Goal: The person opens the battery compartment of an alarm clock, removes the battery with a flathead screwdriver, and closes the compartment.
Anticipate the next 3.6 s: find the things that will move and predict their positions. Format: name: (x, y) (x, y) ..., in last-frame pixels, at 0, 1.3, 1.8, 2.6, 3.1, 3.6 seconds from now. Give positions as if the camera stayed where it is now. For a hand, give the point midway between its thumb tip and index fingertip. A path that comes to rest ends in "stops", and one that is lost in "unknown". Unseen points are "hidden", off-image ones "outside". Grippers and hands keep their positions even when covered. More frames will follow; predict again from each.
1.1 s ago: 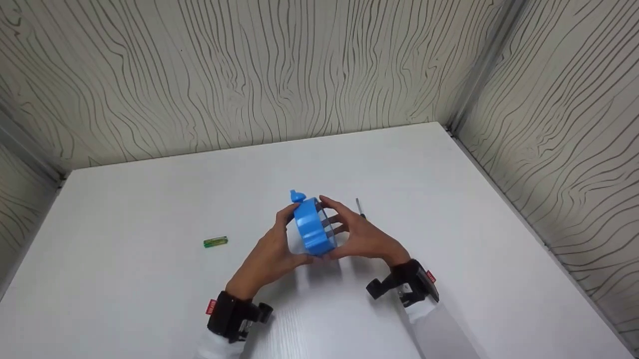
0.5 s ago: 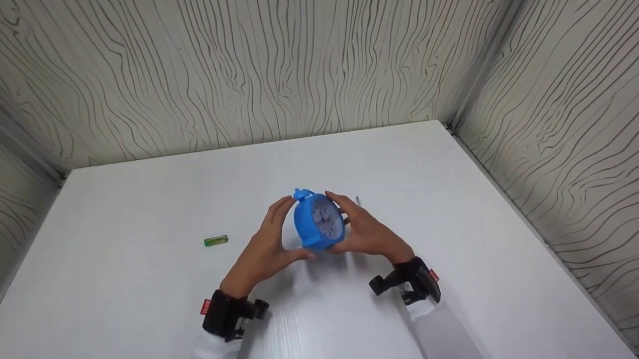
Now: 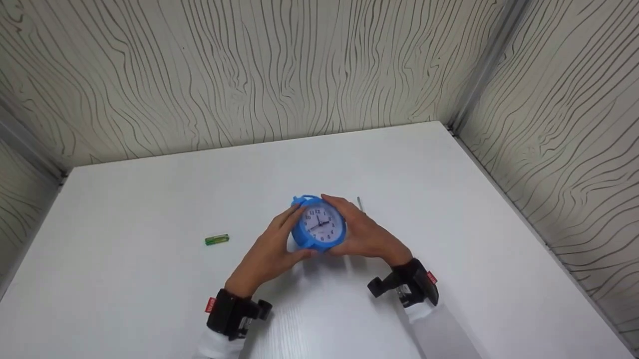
blue alarm clock: (318, 223) (314, 237) stops
left hand: (318, 239) (314, 249) stops
right hand: (330, 233) (326, 245) stops

